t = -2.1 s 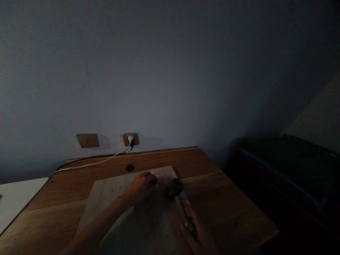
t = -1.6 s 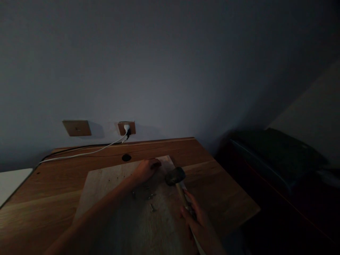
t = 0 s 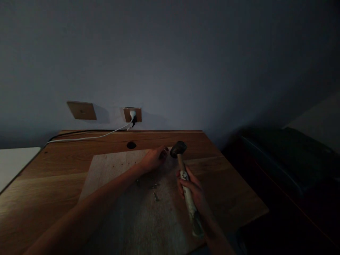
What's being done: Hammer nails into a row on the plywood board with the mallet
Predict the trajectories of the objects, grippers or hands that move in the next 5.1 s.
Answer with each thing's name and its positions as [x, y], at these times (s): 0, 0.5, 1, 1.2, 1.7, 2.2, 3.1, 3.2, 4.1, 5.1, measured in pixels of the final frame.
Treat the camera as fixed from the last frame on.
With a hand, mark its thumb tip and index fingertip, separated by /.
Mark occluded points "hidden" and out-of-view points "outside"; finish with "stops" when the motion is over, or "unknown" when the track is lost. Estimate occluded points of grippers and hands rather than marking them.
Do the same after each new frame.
mallet with wooden handle: [185, 183] [183, 184] [183, 189] [181, 190] stops
right hand: [179, 179]/[176, 169] [178, 180]/[176, 165] [176, 185]/[180, 166] stops

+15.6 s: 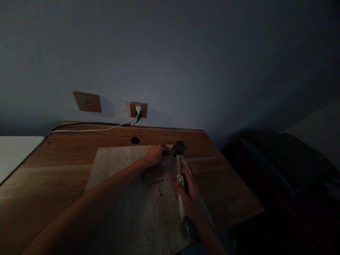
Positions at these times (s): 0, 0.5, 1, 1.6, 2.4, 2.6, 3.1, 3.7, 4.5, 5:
left hand: [166, 157]/[169, 155] [166, 157]/[169, 155] [166, 156]/[168, 155] [166, 157]/[168, 155] [152, 174]/[152, 169] [152, 173]/[152, 170] [153, 163]/[153, 162] [156, 153]/[162, 151] [159, 154]/[163, 154] [159, 155]/[163, 154]

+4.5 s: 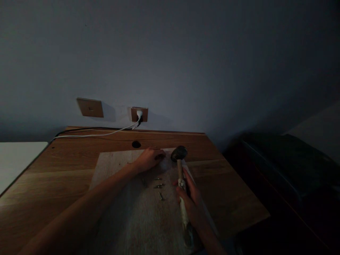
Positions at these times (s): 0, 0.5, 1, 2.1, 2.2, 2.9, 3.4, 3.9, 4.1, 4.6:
right hand: [178, 184]/[182, 167] [178, 186]/[181, 168] [174, 189]/[176, 169] [177, 189]/[180, 169] [176, 189]/[179, 169] stops

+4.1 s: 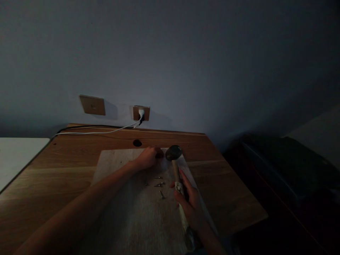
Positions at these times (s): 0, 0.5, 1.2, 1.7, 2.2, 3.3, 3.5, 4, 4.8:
mallet with wooden handle: [180, 191] [179, 191] [179, 191] [180, 191] [180, 191] [180, 191] [180, 191] [180, 191] [178, 184]
left hand: [159, 159]/[163, 158] [159, 159]/[164, 158] [159, 159]/[164, 158] [159, 161]/[162, 158] [151, 172]/[151, 170] [154, 159]/[159, 159] [154, 159]/[161, 159] [153, 157]/[158, 157] [155, 160]/[158, 157]

